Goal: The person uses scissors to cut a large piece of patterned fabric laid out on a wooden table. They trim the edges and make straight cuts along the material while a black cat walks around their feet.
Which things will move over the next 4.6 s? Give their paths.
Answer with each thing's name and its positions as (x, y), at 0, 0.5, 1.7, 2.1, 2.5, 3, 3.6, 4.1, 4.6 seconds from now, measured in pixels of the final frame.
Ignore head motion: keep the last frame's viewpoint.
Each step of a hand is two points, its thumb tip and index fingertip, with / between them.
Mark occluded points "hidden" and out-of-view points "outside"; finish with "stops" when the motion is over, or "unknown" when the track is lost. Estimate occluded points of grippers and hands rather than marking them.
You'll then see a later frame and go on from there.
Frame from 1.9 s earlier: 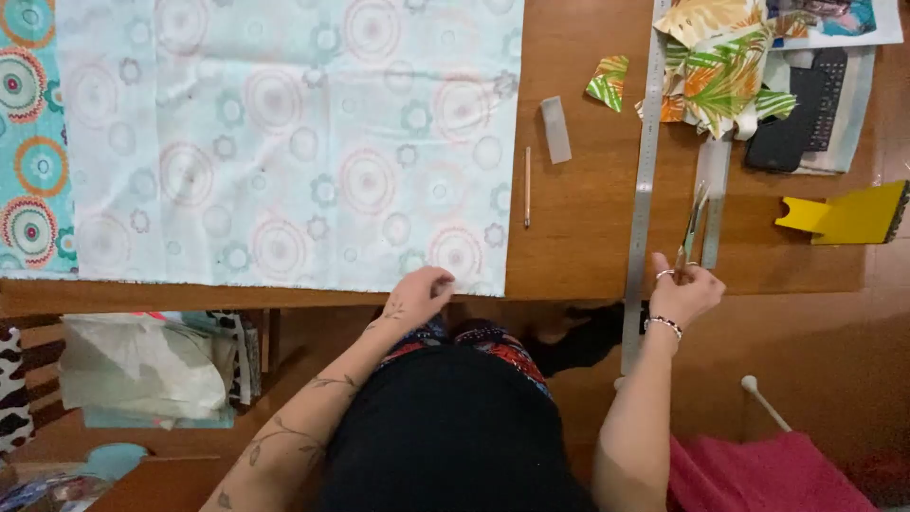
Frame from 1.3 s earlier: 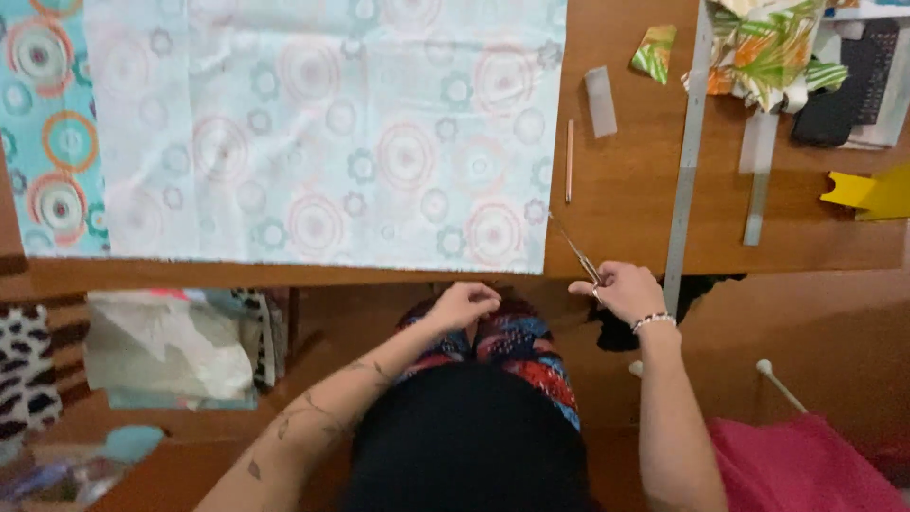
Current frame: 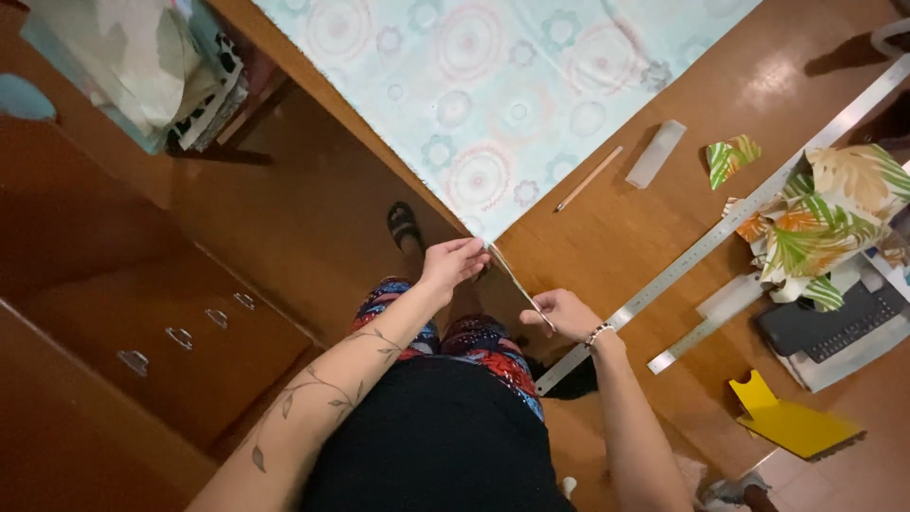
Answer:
metal scissors: (520, 287) (513, 283) (506, 273) (507, 274) (505, 273) (522, 294) (504, 273) (502, 267) (501, 266)
left hand: (481, 240)/(478, 242) (483, 250)/(483, 250) (482, 251)/(483, 252) (482, 251)/(482, 252) (479, 254)/(479, 254) (560, 238)/(566, 240) (467, 235)/(464, 238) stops
right hand: (512, 320)/(537, 326) (506, 313)/(528, 323) (500, 305)/(523, 309) (502, 304)/(527, 308) (499, 306)/(525, 309) (500, 305)/(517, 302) (497, 305)/(522, 311) (495, 300)/(521, 305) (492, 295)/(517, 300)

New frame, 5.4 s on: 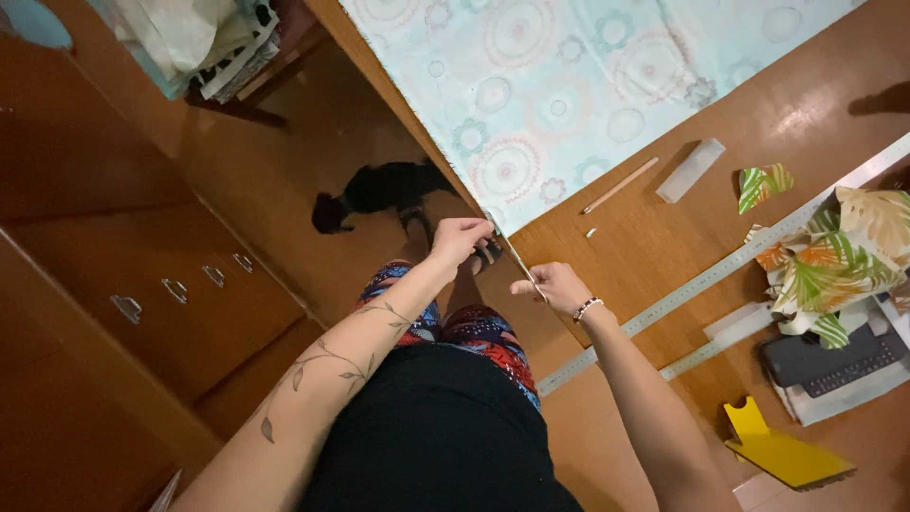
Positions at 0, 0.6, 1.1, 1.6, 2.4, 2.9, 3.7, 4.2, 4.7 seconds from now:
metal scissors: (518, 259) (513, 253) (513, 255) (516, 267) (511, 254) (510, 251) (507, 246) stops
short pale fabric scrap: hidden hidden hidden (512, 235) (605, 222) stops
left hand: (492, 227)/(490, 225) (493, 226)/(488, 223) (493, 227)/(490, 225) (508, 233)/(506, 231) (474, 204)/(472, 209) (494, 211)/(485, 209) stops
right hand: (508, 289)/(534, 295) (499, 279)/(525, 289) (499, 281)/(527, 289) (498, 281)/(518, 290) (497, 277)/(519, 289) (495, 278)/(518, 288) (499, 273)/(519, 285) stops

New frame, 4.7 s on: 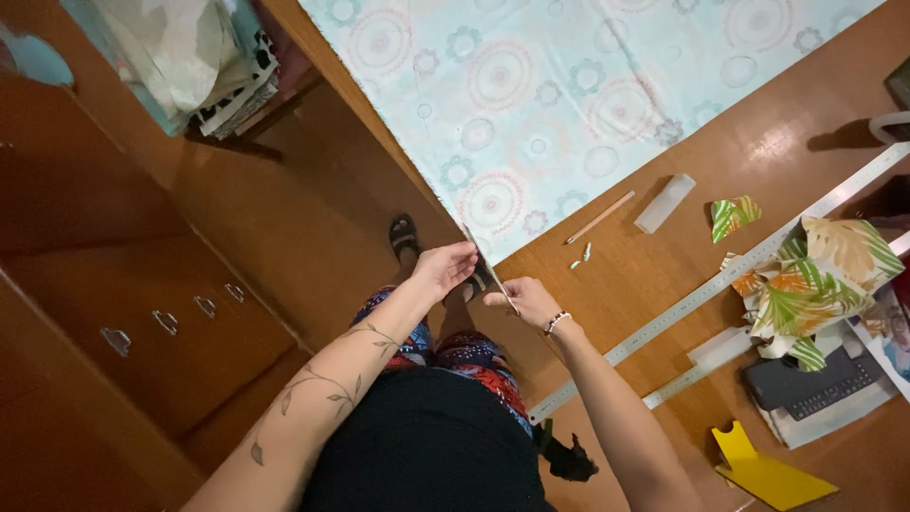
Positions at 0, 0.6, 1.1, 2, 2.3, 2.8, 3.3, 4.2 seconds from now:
metal scissors: (492, 273) (495, 279) (530, 306) (567, 289) (554, 267) (549, 272) (590, 287) (504, 240)
left hand: (475, 246)/(471, 243) (474, 247)/(468, 248) (490, 271)/(485, 273) (473, 261)/(477, 230) (475, 247)/(472, 238) (469, 243)/(465, 248) (558, 269)/(561, 262) (441, 230)/(440, 221)
right hand: (480, 300)/(506, 309) (488, 308)/(508, 320) (525, 331)/(533, 343) (540, 308)/(539, 322) (525, 285)/(524, 304) (520, 289)/(521, 313) (559, 296)/(553, 318) (489, 257)/(513, 259)

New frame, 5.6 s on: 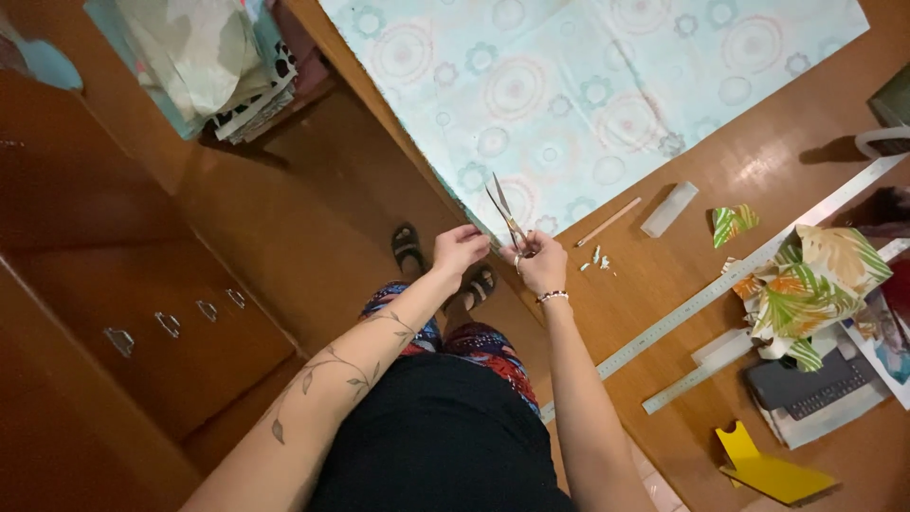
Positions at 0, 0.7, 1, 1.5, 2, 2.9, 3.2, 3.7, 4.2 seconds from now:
metal scissors: (510, 222) (524, 218) (527, 231) (519, 296) (514, 281) (508, 271) (508, 272) (507, 276) (499, 261)
left hand: (488, 237)/(480, 227) (497, 238)/(486, 233) (490, 211)/(479, 221) (492, 238)/(477, 234) (488, 237)/(482, 234) stops
right hand: (503, 255)/(517, 249) (506, 247)/(523, 248) (511, 260)/(530, 264) (516, 327)/(533, 340) (507, 311)/(523, 326) (500, 297)/(521, 309) (496, 299)/(521, 313) (493, 297)/(517, 314) (489, 288)/(510, 305)

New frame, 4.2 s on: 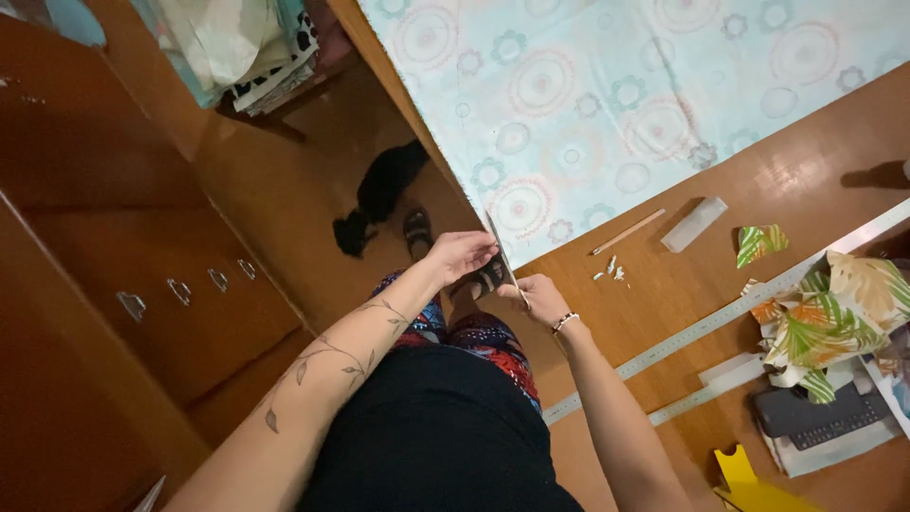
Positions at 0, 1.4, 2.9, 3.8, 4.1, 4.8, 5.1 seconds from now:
metal scissors: (506, 262) (497, 249) (485, 228) (486, 224) (476, 215) (479, 224) (477, 227)
large pale blue patterned fabric: (606, 97) (605, 92) (601, 46) (595, 47) (591, 41) stops
long pale fabric strip: hidden hidden (476, 226) (469, 227) (468, 225) (474, 234) (585, 257)
left hand: (493, 239)/(491, 237) (488, 242)/(486, 237) (477, 239)/(476, 237) (470, 243)/(469, 238) (469, 242)/(470, 239) (479, 258)/(481, 253) (577, 279)/(573, 273)
right hand: (494, 288)/(513, 307) (485, 271)/(509, 291) (485, 260)/(495, 279) (492, 236)/(513, 259) (497, 209)/(506, 256) (484, 256)/(515, 264) (476, 260)/(495, 270)

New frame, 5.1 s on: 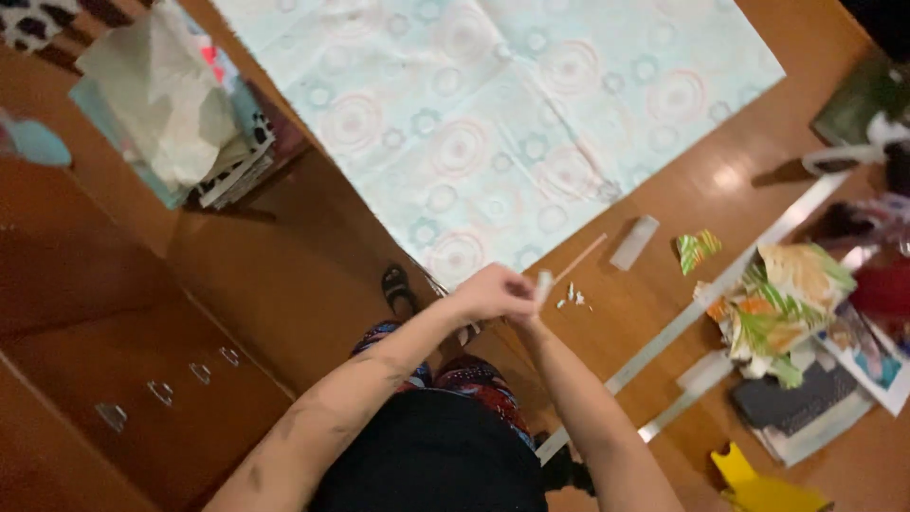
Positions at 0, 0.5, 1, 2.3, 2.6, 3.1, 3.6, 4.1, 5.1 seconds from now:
metal scissors: (442, 277) (439, 282) (436, 287) (501, 312) (451, 313) (447, 307) (447, 306) (439, 291) (435, 285)
large pale blue patterned fabric: (500, 102) (500, 102) (508, 123) (509, 134) (508, 129) (512, 123) (510, 121) stops
long pale fabric strip: (542, 289) (588, 314) stops
left hand: (538, 310)/(534, 305) (490, 288)/(490, 259) (394, 240)/(411, 255) (418, 268)/(409, 262) (409, 259)/(400, 258) (412, 264)/(411, 264) (422, 255)/(416, 258) stops
right hand: (448, 308)/(467, 314) (430, 307)/(455, 322) (432, 312)/(461, 325) (492, 339)/(500, 355) (447, 344)/(466, 364) (439, 330)/(459, 347) (444, 341)/(462, 359) (431, 319)/(452, 335) (431, 314)/(456, 327)

